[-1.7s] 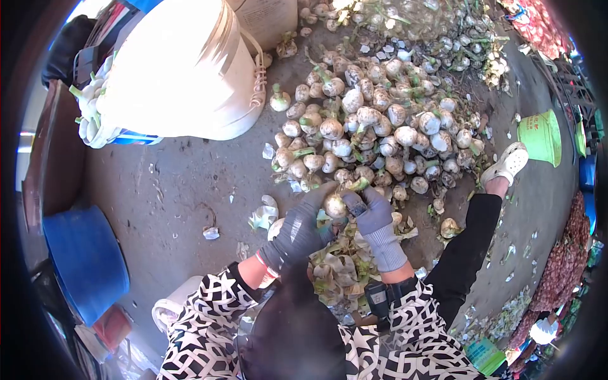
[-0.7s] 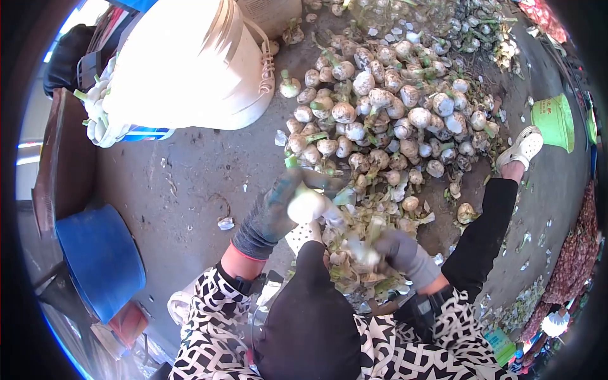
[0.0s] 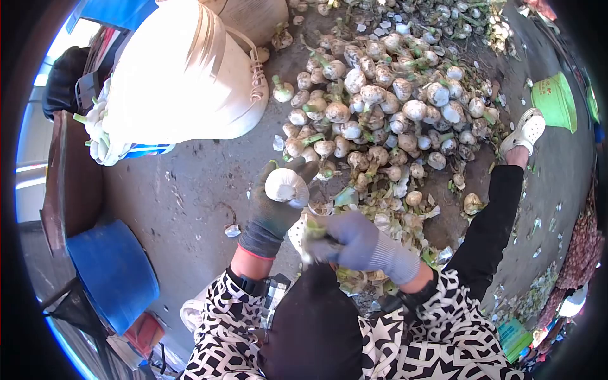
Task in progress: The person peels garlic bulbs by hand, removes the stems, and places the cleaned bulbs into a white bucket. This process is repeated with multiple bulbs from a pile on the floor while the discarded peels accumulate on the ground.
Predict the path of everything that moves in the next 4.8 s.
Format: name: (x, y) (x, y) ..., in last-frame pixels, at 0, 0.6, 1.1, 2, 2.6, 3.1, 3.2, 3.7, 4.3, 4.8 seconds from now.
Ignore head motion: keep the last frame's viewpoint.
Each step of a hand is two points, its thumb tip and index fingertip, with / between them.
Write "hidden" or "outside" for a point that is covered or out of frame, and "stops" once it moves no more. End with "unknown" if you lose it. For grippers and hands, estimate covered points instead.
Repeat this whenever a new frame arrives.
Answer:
garlic bulb: (413, 199) (413, 199) (420, 200) (374, 197) (348, 208) (309, 189) (309, 179) hidden hidden hidden
garlic bulb: (472, 203) (472, 203) (472, 203) (472, 203) (472, 203) (472, 203) (472, 203) (482, 197) (429, 216) (389, 198)
left hand: (273, 163)/(304, 159) (267, 166)/(297, 160) (125, 139)/(193, 84) (368, 216)/(364, 173) (354, 203)/(358, 187) (293, 160)/(322, 157) (289, 151)/(325, 150) (274, 37)/(316, 35) (400, 220)/(405, 181) (407, 222)/(394, 154)
right hand: (311, 247)/(307, 238) (350, 261)/(337, 232) (423, 214)/(426, 204) (376, 196)/(379, 192) (357, 209)/(344, 206) (388, 295)/(389, 296) (399, 308)/(392, 308) (470, 203)/(478, 187) (441, 218)/(438, 200) (407, 187)/(403, 180)

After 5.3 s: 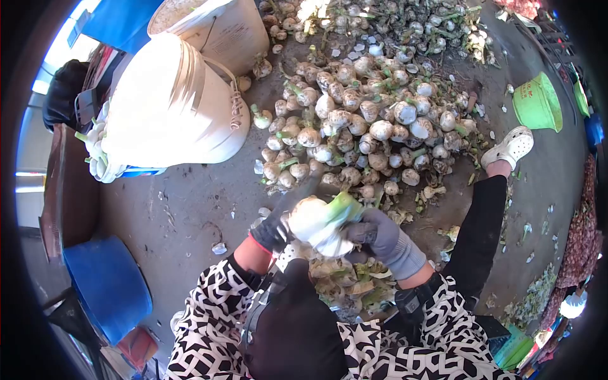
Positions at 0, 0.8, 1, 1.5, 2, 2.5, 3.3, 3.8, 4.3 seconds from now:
garlic bulb: (310, 218) (242, 230) (231, 193) (248, 194) (153, 108) hidden hidden hidden hidden
garlic bulb: hidden hidden hidden hidden hidden (280, 206) (270, 227) (250, 228) (237, 193)
left hand: (327, 194)/(336, 188) (244, 192)/(275, 200) (213, 172)/(231, 161) (232, 175)/(255, 167) (121, 157)/(158, 123) (286, 228)/(267, 191) (263, 194)/(288, 197) (232, 204)/(251, 206) (211, 178)/(235, 170)
right hand: (344, 228)/(332, 218) (361, 279)/(357, 277) (405, 324)/(376, 307) (284, 229)/(286, 220) (339, 244)/(343, 233) (299, 189)/(301, 187) (280, 235)/(280, 233) (312, 228)/(302, 239) (356, 297)/(358, 293)

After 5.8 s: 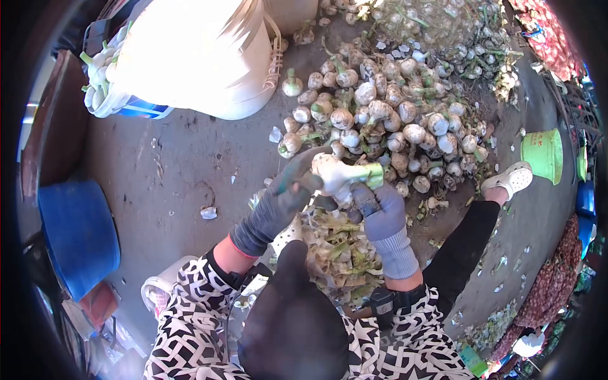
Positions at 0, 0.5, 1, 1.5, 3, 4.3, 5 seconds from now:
garlic bulb: (329, 173) (315, 202) (283, 166) hidden hidden hidden hidden
garlic bulb: hidden hidden (353, 192) (350, 192) (324, 217) (327, 239) hidden
left hand: (314, 190)/(321, 155) (292, 175)/(324, 180) (262, 137)/(288, 141) (230, 91)/(283, 86) (327, 200)/(332, 183) (315, 243)/(314, 242) (163, 117)/(202, 77)
right hand: (353, 192)/(346, 189) (345, 211)/(319, 204) (381, 309)/(360, 311) (360, 204)/(365, 187) (353, 241)/(335, 237) (378, 239)/(380, 227) (346, 240)/(339, 224)

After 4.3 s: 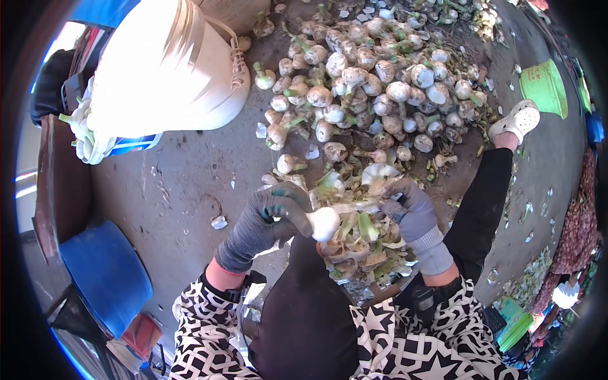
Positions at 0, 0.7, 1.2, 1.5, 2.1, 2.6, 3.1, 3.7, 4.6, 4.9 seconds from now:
garlic bulb: (334, 151) (334, 151) (328, 162) (318, 181) (286, 194) (284, 204) (259, 166) hidden hidden hidden
left hand: (305, 232)/(304, 231) (125, 152)/(152, 104) (314, 193)/(290, 148) (327, 199)/(306, 152) (290, 178)/(298, 163) (278, 183)/(296, 189) (238, 146)/(269, 138) (273, 157)/(291, 146) (309, 174)/(314, 156) (273, 158)/(299, 159)
right hand: (379, 213)/(378, 199) (350, 219)/(340, 204) (336, 162)/(335, 147) (327, 172)/(328, 160) (313, 204)/(304, 203) (352, 207)/(330, 214) (397, 290)/(379, 286) (367, 157)/(369, 154) (335, 178)/(329, 171) (328, 173)/(317, 175)

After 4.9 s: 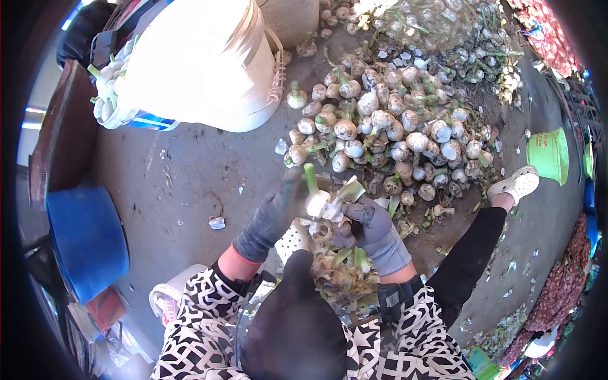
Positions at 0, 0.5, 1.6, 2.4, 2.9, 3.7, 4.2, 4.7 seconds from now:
garlic bulb: hidden hidden (309, 224) (295, 197) hidden hidden hidden hidden
garlic bulb: hidden hidden hidden hidden (413, 200) (375, 212) (363, 203) (353, 214)
left hand: (301, 180)/(322, 185) (295, 183)/(321, 175) (314, 215)/(315, 194) (285, 170)/(316, 167) outside (378, 234)/(379, 171) (367, 188)/(373, 191) (374, 214)/(374, 197)
right hand: (349, 205)/(338, 204) (352, 252)/(350, 241) (331, 223)/(322, 225) (358, 310)/(347, 308) (405, 221)/(411, 214) (386, 212)/(389, 206) (380, 219)/(376, 219) (371, 226)/(345, 226)

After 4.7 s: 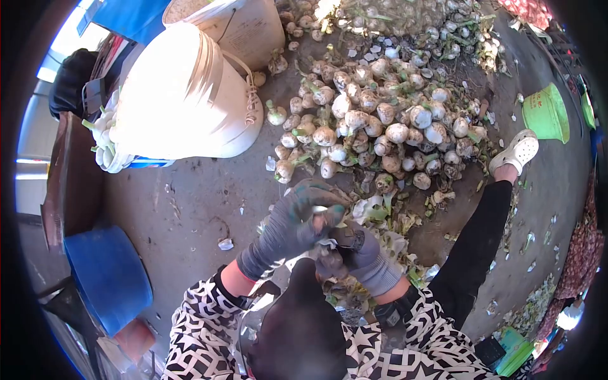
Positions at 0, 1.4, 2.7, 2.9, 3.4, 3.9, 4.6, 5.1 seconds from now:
garlic bulb: (321, 218) (285, 202) hidden hidden hidden hidden hidden hidden
garlic bulb: hidden hidden (371, 186) (346, 205) (325, 204) (313, 218) (300, 218) (259, 189)
left hand: (337, 216)/(340, 199) (270, 181)/(299, 174) (340, 205)/(331, 164) (354, 229)/(349, 181) (328, 224)/(336, 185) (308, 210)/(321, 199) (288, 208)/(310, 186) (237, 176)/(261, 157)
right hand: (342, 228)/(319, 230) (325, 296)/(325, 291) (375, 185)/(381, 180) (371, 193)/(362, 193) (353, 210)/(348, 204) (338, 219)/(323, 215) (315, 230)/(326, 208) (344, 273)/(348, 261)

